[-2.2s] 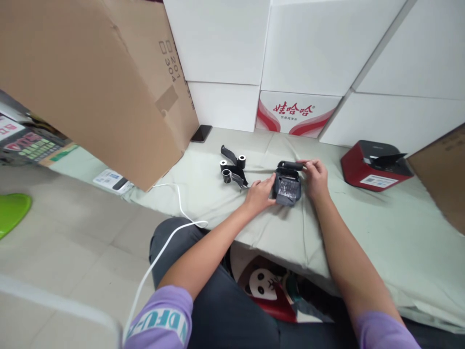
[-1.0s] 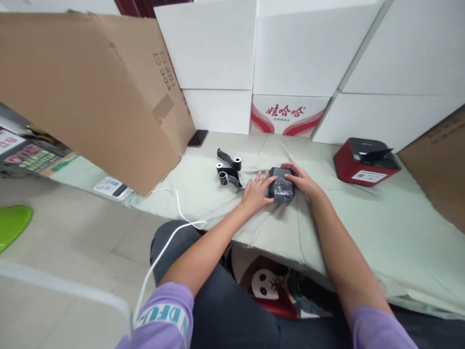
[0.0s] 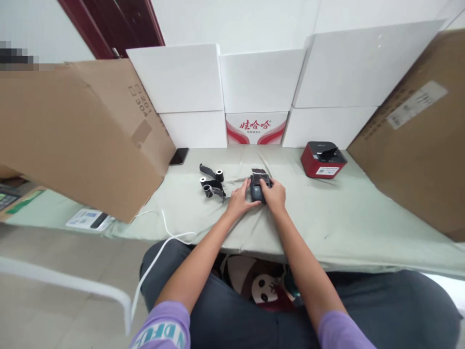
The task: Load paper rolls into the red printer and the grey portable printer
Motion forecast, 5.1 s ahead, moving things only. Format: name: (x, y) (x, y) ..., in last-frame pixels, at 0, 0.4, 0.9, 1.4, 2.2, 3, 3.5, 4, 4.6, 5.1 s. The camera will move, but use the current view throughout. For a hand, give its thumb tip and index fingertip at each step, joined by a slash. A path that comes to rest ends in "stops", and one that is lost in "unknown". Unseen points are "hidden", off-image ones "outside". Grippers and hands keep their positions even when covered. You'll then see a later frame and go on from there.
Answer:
grey portable printer: (259, 188) (263, 184) (341, 192) stops
red printer: (323, 161) (323, 161) (323, 161) (323, 161) (299, 160) (262, 187) stops
black paper roll with white end: hidden hidden hidden hidden hidden hidden (261, 183) (261, 182) (248, 156) (220, 161)
left hand: (260, 203)/(250, 176) (258, 202)/(248, 175) (257, 202)/(252, 178) (260, 191)/(259, 177) (289, 160)/(289, 153) (249, 188)/(249, 177) (249, 187)/(248, 175) (262, 181)/(267, 180) (246, 161)/(245, 147) (221, 165)/(219, 159)
right hand: (259, 179)/(264, 180) (256, 190)/(270, 177) (327, 195)/(355, 184) (361, 147)/(362, 150) (310, 150)/(305, 157) (278, 166)/(273, 171) stops

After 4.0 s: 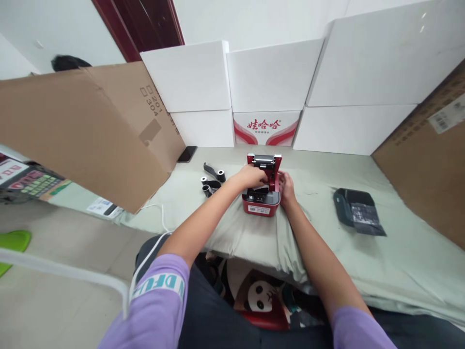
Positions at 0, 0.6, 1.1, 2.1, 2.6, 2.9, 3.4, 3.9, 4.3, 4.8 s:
black paper roll with white end: (260, 186) (246, 159) (222, 161) (221, 167) stops
thin black paper roll: (204, 181) hidden hidden (205, 163) (249, 163) (260, 182) (261, 186) hidden hidden hidden
left hand: (262, 185)/(267, 185) (244, 164)/(244, 149) (223, 166)/(221, 159) (209, 171)/(208, 166) (246, 166)/(245, 161) (257, 186)/(257, 180) (266, 191)/(266, 182) (260, 205)/(269, 204) (251, 196)/(254, 179) (252, 205)/(246, 177)
right hand: (284, 171)/(277, 171) (283, 171)/(276, 172) (282, 171)/(276, 172) (282, 170)/(276, 172) (281, 170)/(275, 172) (281, 170)/(275, 172) (279, 172)/(276, 163) (281, 172)/(278, 172) (273, 182)/(273, 167) (274, 184)/(277, 175)

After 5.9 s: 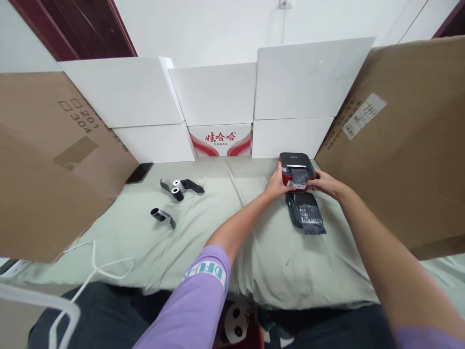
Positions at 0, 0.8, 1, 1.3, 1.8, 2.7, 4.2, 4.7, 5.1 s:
grey portable printer: (304, 209) (226, 213) (226, 214) (226, 212) (226, 213) (225, 212) (228, 209) stops
black paper roll with worn, shiny tail: hidden hidden hidden hidden hidden hidden (224, 196) (263, 195) (267, 195)
left hand: (301, 187)/(280, 159) (225, 237)/(214, 195) (226, 236)/(213, 196) (224, 233)/(214, 199) (223, 233)/(215, 202) (221, 233)/(216, 205) stops

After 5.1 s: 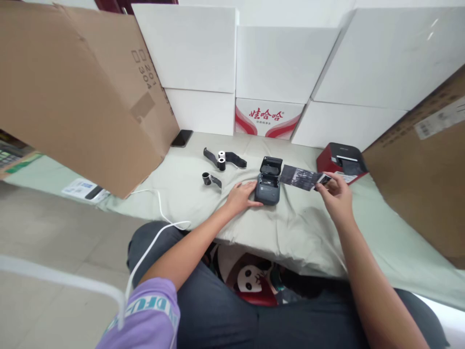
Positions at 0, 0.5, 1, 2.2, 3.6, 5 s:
grey portable printer: (268, 185) (269, 175) (268, 182) (267, 175) (268, 187) (268, 188)
black paper roll with worn, shiny tail: (323, 180) (234, 162) (226, 167) stops
black paper roll with white end: (222, 163) (222, 163) (222, 163) (223, 158) (270, 176) hidden
left hand: (262, 204)/(259, 183) (261, 203)/(258, 187) (259, 194)/(259, 182) (265, 203)/(261, 185) stops
right hand: (315, 184)/(321, 175) (231, 165)/(230, 158) (222, 167)/(227, 163) (226, 160)/(221, 157) (276, 181)/(279, 175) (277, 176)/(276, 171)

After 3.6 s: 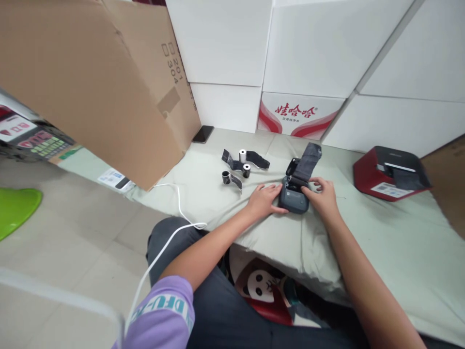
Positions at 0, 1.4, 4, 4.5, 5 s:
grey portable printer: (294, 194) (295, 196) (411, 226) stops
red printer: (389, 174) (389, 174) (384, 172) (298, 188) (293, 188)
right hand: (303, 188)/(307, 181) (306, 183)/(305, 176) (403, 169)/(397, 173) (313, 198)/(308, 186) (324, 197)/(314, 191)

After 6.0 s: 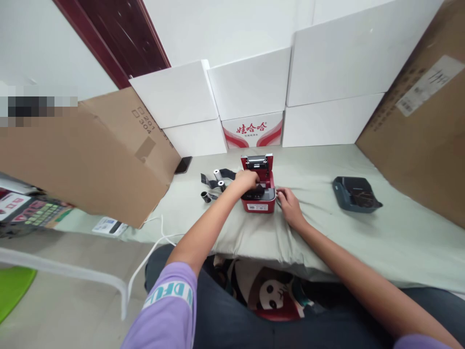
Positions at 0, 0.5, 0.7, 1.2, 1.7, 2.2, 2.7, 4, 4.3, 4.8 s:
black paper roll with worn, shiny tail: (222, 185) (222, 185) (222, 185) (222, 185) (222, 185) (222, 185) (222, 185) (222, 185) (219, 185) (233, 160)
thin black paper roll: (256, 187) (258, 185) (257, 185) (257, 183) (202, 172) (188, 185) (188, 183) (202, 193) (197, 189) (197, 189)
left hand: (257, 190)/(259, 187) (254, 187)/(258, 184) (255, 188)/(257, 185) (258, 185)/(260, 182) (206, 175)/(206, 165) (190, 186)/(190, 181) (189, 186)/(192, 181) (204, 194)/(205, 190) (221, 185)/(222, 180) (231, 160)/(228, 159)

